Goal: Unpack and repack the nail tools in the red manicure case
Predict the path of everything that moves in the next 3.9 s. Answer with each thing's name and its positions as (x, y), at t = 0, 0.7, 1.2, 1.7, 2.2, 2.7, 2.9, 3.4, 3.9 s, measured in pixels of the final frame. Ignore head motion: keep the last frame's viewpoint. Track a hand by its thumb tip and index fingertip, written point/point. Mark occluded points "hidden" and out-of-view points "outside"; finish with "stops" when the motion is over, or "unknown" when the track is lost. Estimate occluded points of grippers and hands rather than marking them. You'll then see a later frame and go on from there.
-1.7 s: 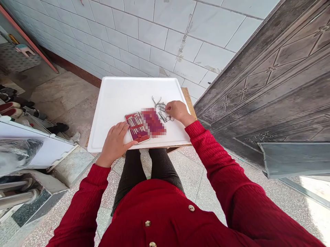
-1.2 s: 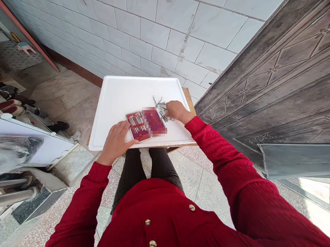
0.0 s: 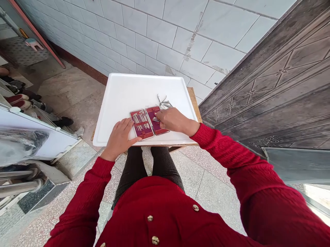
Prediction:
small silver nail clipper: (156, 119) (145, 135) stops
silver nail clipper: hidden (168, 106) (168, 106) (168, 106) (168, 106) (167, 109) (154, 124) (146, 129) (147, 132)
right hand: (163, 121)/(161, 119) (149, 135)/(150, 137) (146, 138)/(146, 139) (174, 105)/(172, 107) (172, 106)/(171, 107) (170, 112)/(168, 109) (160, 126)/(158, 125) (149, 132)/(151, 134) (150, 132)/(152, 134)

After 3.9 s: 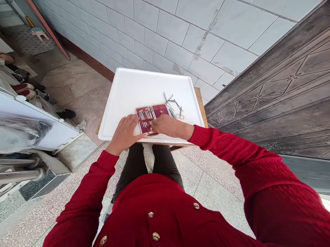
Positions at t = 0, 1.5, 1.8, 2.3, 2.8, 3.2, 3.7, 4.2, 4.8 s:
left hand: (145, 134)/(141, 118) (145, 132)/(141, 117) (144, 131)/(141, 117) (144, 131)/(141, 118) (144, 131)/(141, 117) (143, 131)/(141, 116) (137, 112)/(135, 107) (137, 107)/(138, 108) (139, 105)/(140, 108)
right hand: (155, 129)/(156, 131) (163, 124)/(158, 121) (172, 126)/(168, 124) (172, 126)/(168, 125) (174, 125)/(169, 124) (181, 109)/(177, 107) (182, 102)/(178, 102) stops

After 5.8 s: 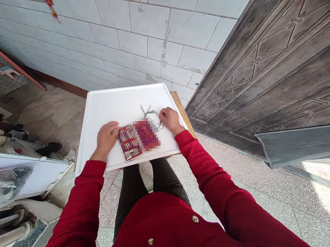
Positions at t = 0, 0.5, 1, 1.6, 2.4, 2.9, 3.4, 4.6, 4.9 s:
right hand: (161, 115)/(160, 117) (163, 114)/(162, 117) (164, 113)/(162, 116) (164, 112)/(163, 115) (162, 114)/(162, 116) (162, 114)/(161, 115) (159, 116)/(158, 116) (156, 115)/(155, 113) (151, 119)/(156, 119)

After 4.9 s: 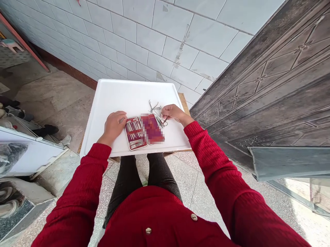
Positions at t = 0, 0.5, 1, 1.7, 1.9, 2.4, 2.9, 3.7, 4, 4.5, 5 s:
flat silver nail tool: (160, 112) (158, 114) (158, 115) (158, 116) (157, 115) (156, 117) (156, 118) (156, 121) stops
right hand: (159, 114)/(163, 115) (155, 115)/(159, 115) (155, 115)/(159, 115) (156, 115)/(157, 114) (156, 111)/(156, 115) (153, 114)/(154, 113) (153, 117)/(156, 115) (154, 117)/(154, 113) (153, 118)/(153, 115) stops

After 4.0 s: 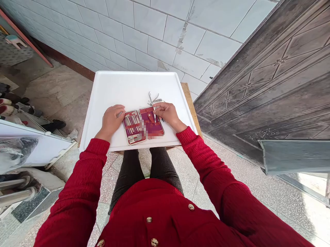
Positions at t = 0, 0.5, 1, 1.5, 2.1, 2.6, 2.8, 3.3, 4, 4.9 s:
right hand: (152, 112)/(152, 108) (152, 112)/(151, 109) (152, 111)/(151, 108) (153, 112)/(150, 110) (152, 111)/(150, 110) (153, 112)/(151, 110) (154, 111)/(151, 112) (154, 114)/(152, 118) (170, 104)/(168, 106) (170, 104)/(170, 102)

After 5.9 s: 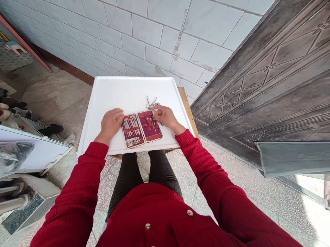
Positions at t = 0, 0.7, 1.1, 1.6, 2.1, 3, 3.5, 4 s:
thin metal manicure stick: (154, 117) (153, 119) (154, 120) (154, 122) (153, 123) (153, 124) hidden hidden
right hand: (154, 118)/(150, 111) (154, 115)/(149, 110) (154, 115)/(149, 110) (153, 117)/(148, 114) (154, 117)/(150, 117) (152, 118)/(152, 120) (157, 109)/(156, 111) (156, 110)/(157, 111)

